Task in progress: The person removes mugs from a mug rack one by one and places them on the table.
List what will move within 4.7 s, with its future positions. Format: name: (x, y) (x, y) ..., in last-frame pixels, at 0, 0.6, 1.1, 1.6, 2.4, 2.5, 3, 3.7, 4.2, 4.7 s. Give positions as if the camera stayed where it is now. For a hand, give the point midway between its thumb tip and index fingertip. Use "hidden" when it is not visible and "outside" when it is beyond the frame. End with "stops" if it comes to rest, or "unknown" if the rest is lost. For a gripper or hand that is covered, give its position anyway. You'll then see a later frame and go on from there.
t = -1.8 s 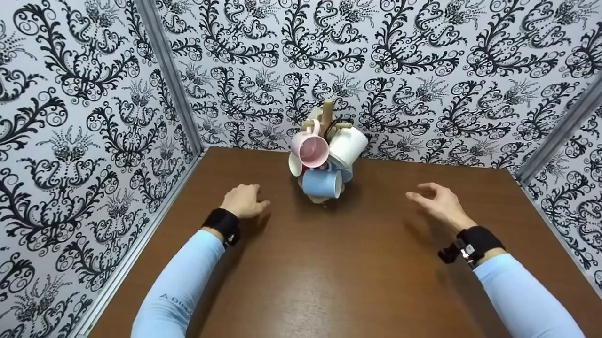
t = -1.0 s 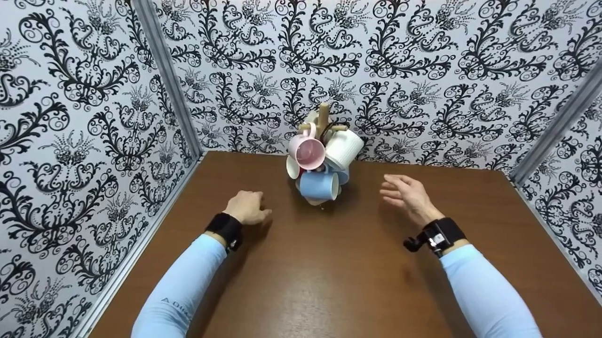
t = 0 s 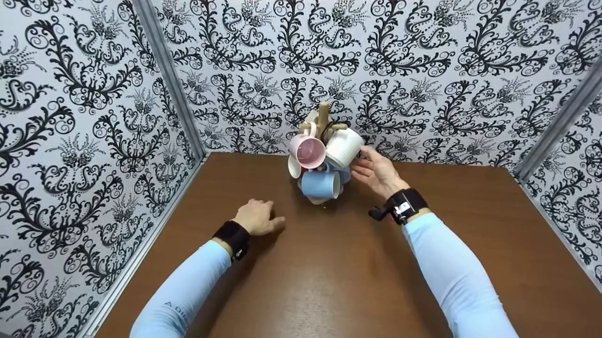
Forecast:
white mug with black rim and handle: (343, 147) (344, 148) (343, 148) (346, 148) (349, 146) (349, 146) (352, 146) (357, 151) (360, 155) (366, 168)
left hand: (279, 219) (286, 218) (286, 220) (286, 224) (286, 227) (286, 226) (286, 223) (291, 220) (301, 213) (313, 204)
right hand: (364, 152) (349, 144) (344, 142) (347, 136) (350, 131) (352, 131) (355, 131) (359, 139) (361, 147) (364, 161)

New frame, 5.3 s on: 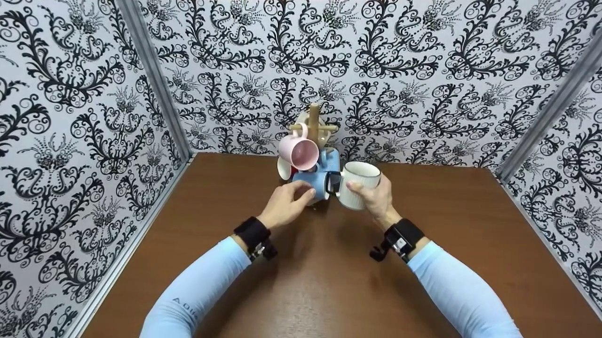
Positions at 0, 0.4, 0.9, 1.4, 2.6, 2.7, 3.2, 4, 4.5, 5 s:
white mug with black rim and handle: (358, 185) (358, 191) (353, 196) (352, 198) (342, 210) (341, 211) (334, 212) (315, 204) (296, 198) (283, 198)
left hand: (317, 193) (320, 189) (327, 196) (326, 201) (319, 217) (318, 218) (312, 220) (297, 217) (283, 214) (270, 214)
right hand: (355, 178) (355, 185) (349, 190) (349, 194) (338, 207) (337, 208) (334, 215) (347, 225) (352, 225) (353, 226)

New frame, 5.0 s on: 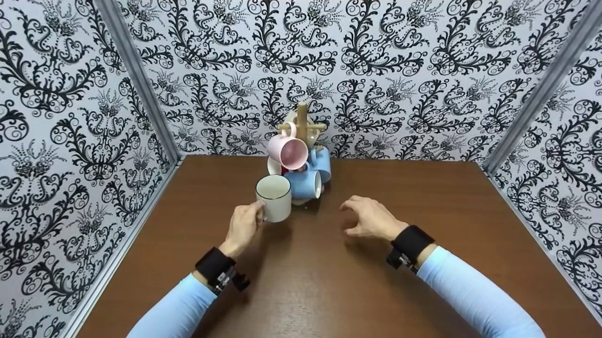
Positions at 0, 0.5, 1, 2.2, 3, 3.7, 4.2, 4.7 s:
white mug with black rim and handle: (274, 198) (258, 197) (242, 199) (214, 211) (201, 221) (198, 222) stops
left hand: (261, 215) (246, 215) (233, 217) (202, 229) (189, 236) (187, 237) (194, 240) (194, 243)

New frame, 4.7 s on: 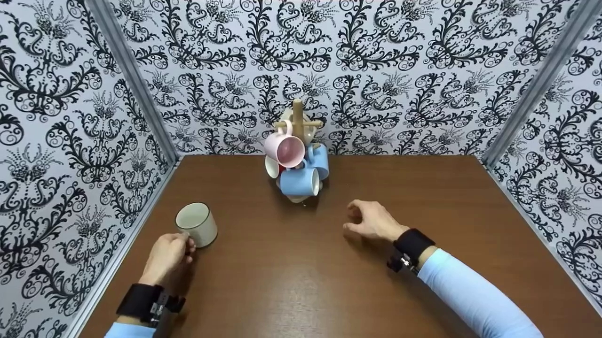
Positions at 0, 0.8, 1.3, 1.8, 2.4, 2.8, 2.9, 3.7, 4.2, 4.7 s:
left hand: (192, 243) (180, 239) (178, 227) (217, 228) (236, 237) (240, 243) (241, 246) (247, 254) (251, 257) (254, 257)
right hand: (348, 220) (350, 219) (350, 213) (347, 210) (343, 204) (340, 201) (338, 199) (325, 189) (308, 187) (311, 183)

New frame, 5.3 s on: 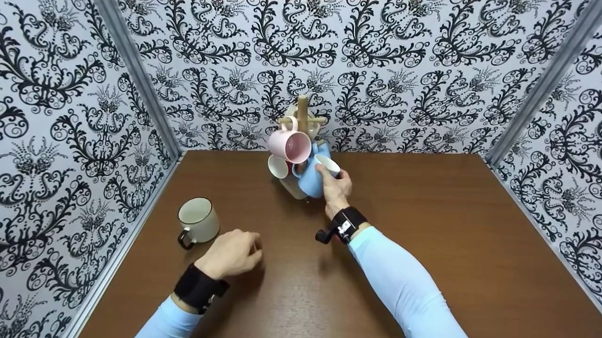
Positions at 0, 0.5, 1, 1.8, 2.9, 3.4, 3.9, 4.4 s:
light blue mug with white interior: (317, 177) (320, 173) (320, 174) (323, 176) (329, 183) (330, 186) (333, 188) (335, 194)
left hand: (260, 254) (261, 254) (262, 255) (268, 251) (273, 243) (275, 241) stops
right hand: (325, 170) (330, 162) (321, 164) (325, 166) (329, 173) (330, 175) (333, 178) (333, 184)

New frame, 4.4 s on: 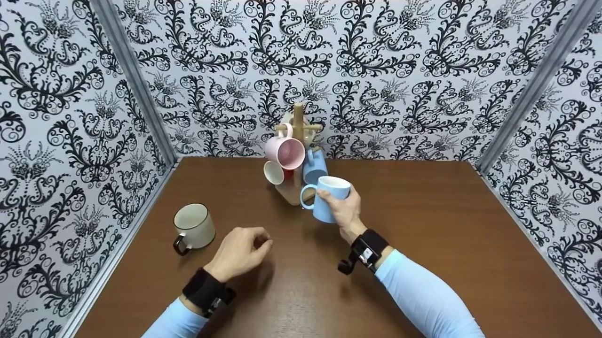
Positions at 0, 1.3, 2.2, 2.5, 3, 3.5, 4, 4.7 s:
light blue mug with white interior: (330, 199) (327, 210) (322, 218) (321, 219) (314, 225) (313, 227) (311, 230) (309, 233)
left hand: (273, 246) (280, 235) (297, 227) (298, 227) (295, 230) (289, 233) (287, 236) (285, 239)
right hand: (329, 189) (323, 201) (317, 208) (316, 210) (308, 216) (306, 220) (305, 223) (303, 226)

